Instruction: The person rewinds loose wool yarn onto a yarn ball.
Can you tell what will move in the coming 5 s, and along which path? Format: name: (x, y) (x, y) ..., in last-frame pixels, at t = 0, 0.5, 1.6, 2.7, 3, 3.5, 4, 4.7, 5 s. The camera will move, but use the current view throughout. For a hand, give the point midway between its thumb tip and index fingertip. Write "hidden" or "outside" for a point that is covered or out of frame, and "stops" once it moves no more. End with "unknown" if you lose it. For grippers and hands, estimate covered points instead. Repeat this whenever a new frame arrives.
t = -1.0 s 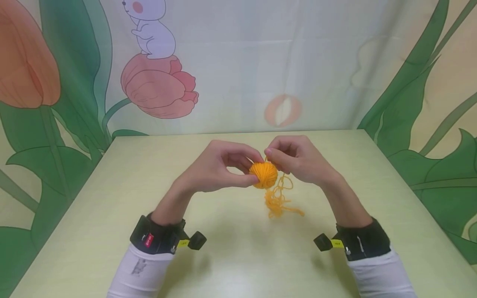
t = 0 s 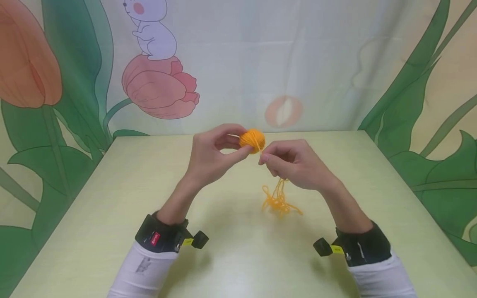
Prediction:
orange yarn ball with loose tail: (253, 142) (249, 135) (261, 173) (251, 142) (248, 135) (258, 151) (262, 175) (254, 161) (253, 151)
left hand: (243, 143) (238, 137) (252, 171) (241, 143) (237, 138) (244, 149) (252, 171) (246, 160) (244, 152)

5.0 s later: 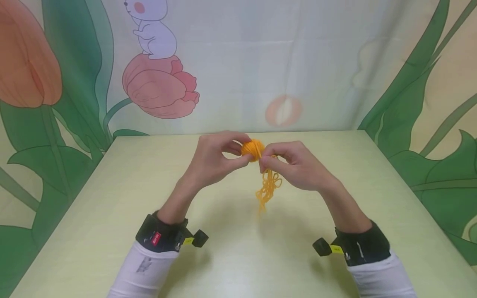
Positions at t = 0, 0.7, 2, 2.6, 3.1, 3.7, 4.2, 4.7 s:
orange yarn ball with loose tail: (253, 151) (250, 135) (257, 167) (251, 144) (250, 134) (255, 146) (250, 140) (262, 173)
left hand: (245, 151) (239, 138) (250, 165) (243, 143) (242, 132) (245, 144) (241, 140) (253, 169)

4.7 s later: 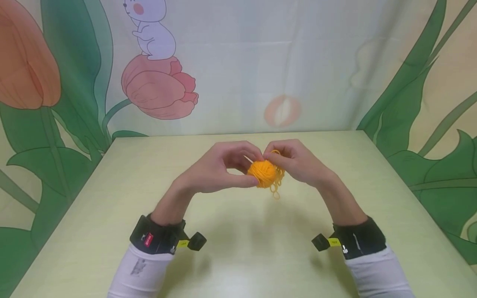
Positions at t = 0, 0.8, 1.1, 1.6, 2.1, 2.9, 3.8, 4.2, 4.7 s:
orange yarn ball with loose tail: (262, 174) (253, 150) (250, 138) (255, 139) (259, 160) (256, 161) (248, 134) (255, 145) (263, 174)
left hand: (252, 170) (247, 151) (241, 141) (244, 141) (251, 158) (251, 159) (239, 136) (245, 145) (254, 170)

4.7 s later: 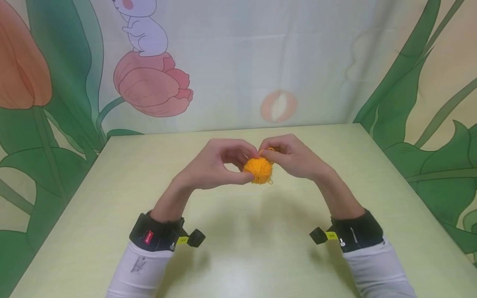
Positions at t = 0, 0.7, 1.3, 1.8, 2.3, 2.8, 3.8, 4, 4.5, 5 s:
orange yarn ball with loose tail: (258, 170) (247, 143) (250, 140) (256, 171) (248, 155) (242, 131) (257, 169) (256, 172) (250, 160) (242, 135)
left hand: (248, 166) (239, 144) (239, 142) (247, 167) (241, 153) (232, 135) (246, 166) (247, 169) (243, 159) (234, 137)

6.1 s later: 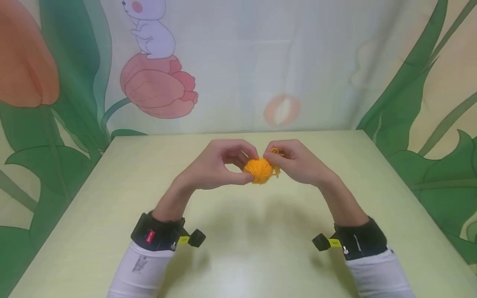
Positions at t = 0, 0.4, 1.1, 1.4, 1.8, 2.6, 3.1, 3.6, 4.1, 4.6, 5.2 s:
orange yarn ball with loose tail: (258, 171) (251, 161) (250, 138) (257, 153) (245, 134) (196, 105) (178, 99) (214, 114) (244, 134) (241, 132) (260, 174)
left hand: (248, 167) (244, 160) (239, 140) (245, 151) (233, 136) (193, 110) (176, 106) (208, 121) (233, 137) (232, 134) (249, 169)
right hand: (256, 160) (255, 161) (247, 169) (250, 167) (248, 170) (260, 175) (280, 170) (268, 155) (235, 166) (242, 174) (255, 163)

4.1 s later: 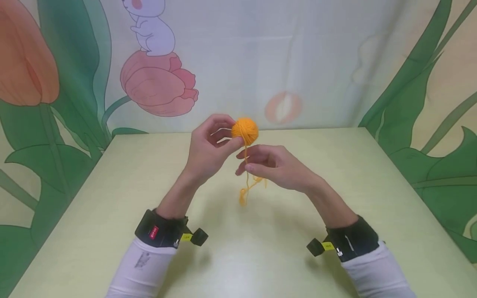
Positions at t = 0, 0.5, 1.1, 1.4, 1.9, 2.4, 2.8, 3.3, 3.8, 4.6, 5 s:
orange yarn ball with loose tail: (245, 132) (242, 129) (261, 172) (253, 159) (248, 139) (245, 130) (254, 138) (262, 163) (256, 160) (246, 130) (251, 133)
left hand: (234, 135) (233, 132) (250, 167) (246, 159) (239, 138) (237, 132) (243, 138) (252, 160) (248, 158) (238, 132) (241, 135)
right hand: (236, 164) (243, 172) (256, 161) (262, 153) (253, 156) (245, 168) (247, 170) (255, 159) (260, 150) (248, 164) (246, 166)

